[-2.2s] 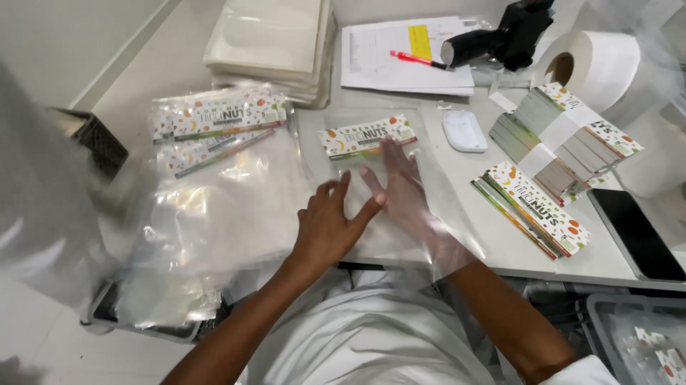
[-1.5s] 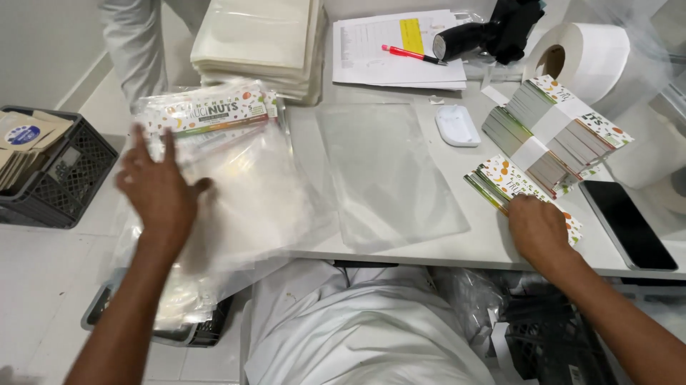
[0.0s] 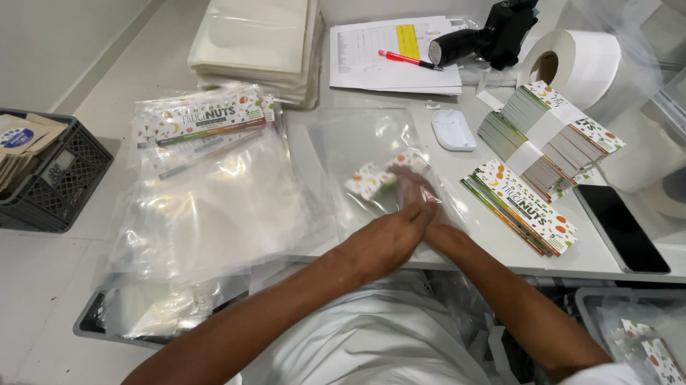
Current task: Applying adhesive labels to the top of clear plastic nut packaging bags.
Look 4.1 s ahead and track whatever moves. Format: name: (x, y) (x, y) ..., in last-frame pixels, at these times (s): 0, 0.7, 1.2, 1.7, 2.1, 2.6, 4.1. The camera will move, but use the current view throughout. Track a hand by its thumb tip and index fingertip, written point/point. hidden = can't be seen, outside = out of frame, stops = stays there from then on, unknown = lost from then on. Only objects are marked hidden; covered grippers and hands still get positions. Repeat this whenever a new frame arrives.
clear plastic bag: (381, 180) (391, 190) (261, 178) (219, 177) stops
fruit-print nuts label: (387, 174) (369, 146) (251, 97) (212, 114) stops
fruit-print nuts label: (527, 203) (527, 203) (527, 203) (517, 192) (523, 203) (420, 231) (363, 143)
left hand: (413, 227)/(428, 211) (419, 258)/(397, 203) (251, 192)/(208, 130) (322, 202)/(314, 177) (383, 246)/(389, 250) (406, 239)/(421, 226) (426, 250)/(435, 228)
right hand: (399, 183)/(390, 169) (360, 167)/(381, 144) (396, 287)/(389, 278) (534, 218)/(527, 224) (506, 212)/(499, 202) (429, 242)/(415, 241) (365, 163)/(377, 142)

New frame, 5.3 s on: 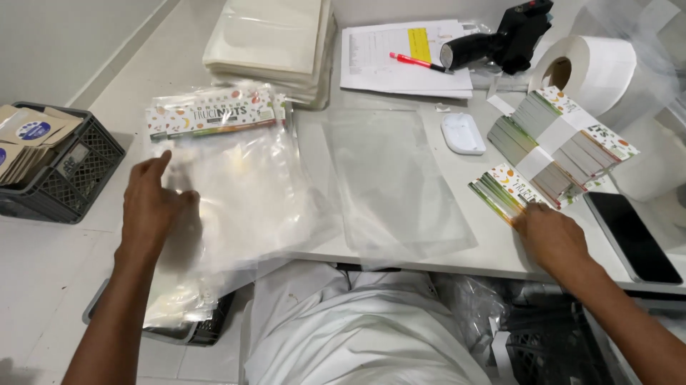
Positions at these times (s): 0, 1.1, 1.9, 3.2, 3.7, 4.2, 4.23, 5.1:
clear plastic bag: (394, 184) (391, 182) (389, 180) (396, 190) (398, 197) (239, 184) (235, 181) (223, 178)
fruit-print nuts label: (522, 192) (525, 194) (516, 187) (384, 149) (377, 142) (216, 110) (212, 113) (207, 112)
fruit-print nuts label: hidden hidden hidden (524, 199) (524, 199) (524, 199) (524, 199) (520, 186)
left hand: (190, 195)/(164, 152) (401, 242)/(381, 241) (394, 240)/(390, 234) (419, 244)/(438, 226) (401, 214)/(363, 185) (207, 199)/(179, 140) (205, 198)/(176, 144) (400, 260)/(391, 252)
right hand: (524, 218)/(530, 225) (531, 215)/(526, 220) (545, 207)/(538, 199) (380, 157)/(397, 149) (375, 168)/(394, 142) (489, 214)/(511, 201) (500, 214)/(519, 209) (547, 203)/(555, 198)

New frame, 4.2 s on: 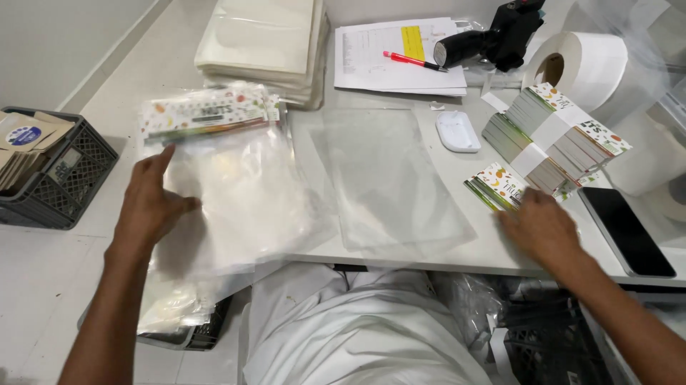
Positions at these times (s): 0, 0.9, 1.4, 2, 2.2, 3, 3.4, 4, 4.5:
clear plastic bag: (394, 182) (391, 179) (386, 178) (394, 183) (392, 184) (245, 176) (222, 176) stops
fruit-print nuts label: (514, 194) (518, 184) (422, 236) (373, 145) (370, 148) (226, 96) (204, 108) stops
fruit-print nuts label: hidden hidden (531, 197) (531, 197) (531, 197) (531, 197) (531, 197) (525, 185) (468, 289)
left hand: (201, 199)/(170, 145) (399, 259)/(389, 251) (412, 232)/(422, 224) (432, 241)/(452, 224) (426, 247)/(444, 231) (232, 189)/(187, 128) (255, 170)/(215, 129) (364, 269)/(387, 271) (411, 244)/(387, 240)
right hand: (497, 211)/(517, 206) (544, 200)/(552, 194) (439, 248)/(416, 233) (392, 177)/(383, 160) (378, 175)/(384, 156) (433, 222)/(422, 209) (534, 221)/(538, 200) (542, 206)/(546, 220) (458, 303)/(436, 274)

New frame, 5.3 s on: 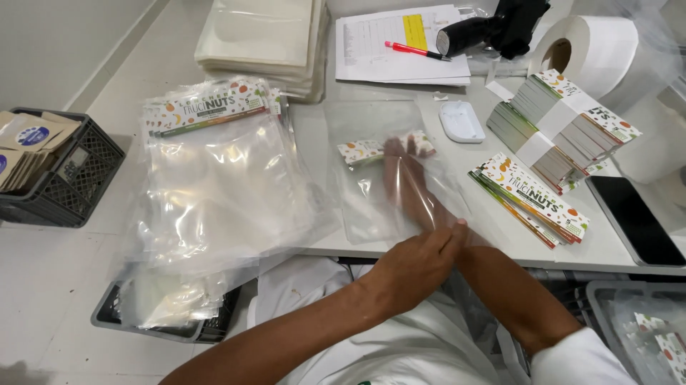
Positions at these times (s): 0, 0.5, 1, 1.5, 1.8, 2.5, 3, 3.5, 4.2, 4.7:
clear plastic bag: (399, 182) (400, 184) (273, 185) (224, 178) stops
fruit-print nuts label: (385, 149) (377, 144) (272, 103) (211, 109) stops
clear plastic bag: hidden hidden (391, 169) (391, 169) (391, 169) (389, 169) (382, 166) (379, 169) (399, 179) (400, 199)
fruit-print nuts label: (538, 195) (538, 195) (538, 195) (538, 195) (522, 189) (436, 266) (422, 233) (420, 255) (377, 145) (362, 142)
left hand: (442, 248)/(457, 227) (433, 264)/(438, 232) (294, 187)/(246, 138) (272, 187)/(236, 141) (376, 253)/(380, 230) (408, 224)/(380, 224) (408, 222)/(417, 203) (405, 223)/(415, 204) (435, 242)/(446, 228) (389, 211)/(342, 176)
right hand: (415, 177)/(399, 161) (363, 168)/(389, 141) (365, 251)/(356, 222) (520, 210)/(532, 193) (532, 214)/(529, 215) (473, 269)/(448, 266) (441, 233)/(417, 218) (441, 251)/(416, 243) (384, 162)/(389, 151) (351, 185)/(372, 146)

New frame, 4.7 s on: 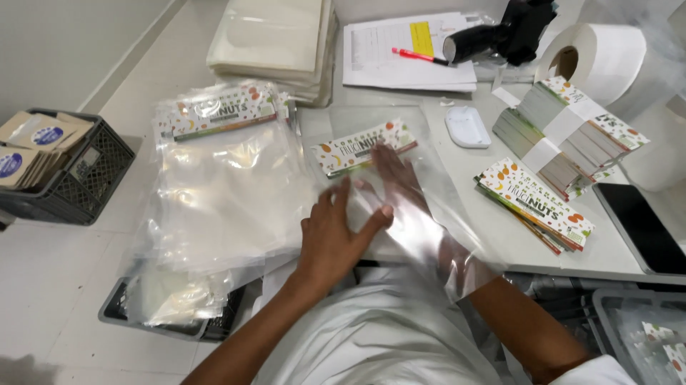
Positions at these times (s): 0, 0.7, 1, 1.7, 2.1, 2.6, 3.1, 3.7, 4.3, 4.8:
clear plastic bag: (402, 203) (248, 190) (247, 202) (247, 202) (247, 202) (247, 202) (247, 202) hidden hidden hidden
fruit-print nuts label: (364, 148) (228, 117) (213, 135) stops
clear plastic bag: hidden (396, 173) (396, 173) (391, 173) (398, 176) (399, 183) (353, 193) (227, 177) (221, 174) (221, 174)
fruit-print nuts label: (538, 200) (538, 200) (522, 192) (420, 244) (395, 162) (384, 139) (342, 132) (224, 105) (218, 101) (218, 101)
clear plastic bag: hidden hidden hidden hidden hidden hidden (400, 168) (400, 168) (390, 168) (384, 171)
fruit-print nuts label: hidden hidden hidden (529, 193) (529, 193) (529, 193) (529, 193) (529, 193) (524, 182) (411, 231)
left hand: (391, 215)/(346, 179) (285, 194)/(262, 150) (371, 250)/(381, 250) (402, 215)/(407, 208) (420, 219)/(437, 203) (418, 236)/(434, 222) (361, 208)/(311, 165) (295, 195)/(277, 156) (385, 235)/(383, 237) (400, 220)/(408, 207)
right hand: (354, 188)/(375, 151) (543, 226)/(536, 212) (531, 217)/(533, 216) (438, 252)/(415, 240) (410, 181)/(403, 162) (379, 159)/(400, 144) (363, 210)/(362, 166) (539, 222)/(541, 206) (549, 203)/(549, 200) (437, 244)/(411, 233)

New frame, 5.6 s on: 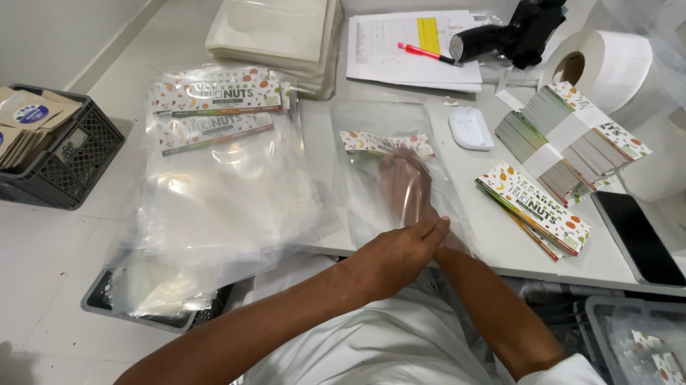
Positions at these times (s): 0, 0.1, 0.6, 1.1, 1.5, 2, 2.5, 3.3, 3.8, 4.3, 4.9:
clear plastic bag: (399, 184) (398, 186) (395, 192) (235, 182) (233, 176) (233, 176) (233, 176) (233, 176) (233, 176) hidden hidden
fruit-print nuts label: (386, 144) (383, 142) (381, 121) (218, 109) (219, 107) (219, 107) (219, 107) (219, 107) (219, 107) hidden hidden
clear plastic bag: hidden hidden hidden (401, 177) (401, 177) (399, 175) (396, 176) (402, 181) (403, 184) (272, 174) (225, 170)
fruit-print nuts label: (537, 203) (537, 203) (537, 203) (537, 203) (533, 200) (539, 196) (429, 286) (396, 163) (382, 139) (265, 85) (204, 98)
left hand: (422, 242)/(441, 227) (420, 245)/(438, 230) (387, 206)/(338, 154) (201, 194)/(160, 143) (377, 249)/(374, 208) (402, 241)/(387, 231) (401, 213)/(407, 208) (428, 231)/(446, 215) (444, 250)/(450, 223) (292, 182)/(245, 125) (347, 218)/(341, 187)
right hand: (378, 163)/(388, 148) (375, 161)/(388, 148) (361, 207)/(372, 141) (512, 218)/(539, 213) (541, 229)/(539, 232) (545, 212)/(545, 199) (438, 272)/(413, 261) (410, 171)/(405, 157) (373, 158)/(394, 142) (381, 244)/(372, 218) (542, 228)/(539, 231)

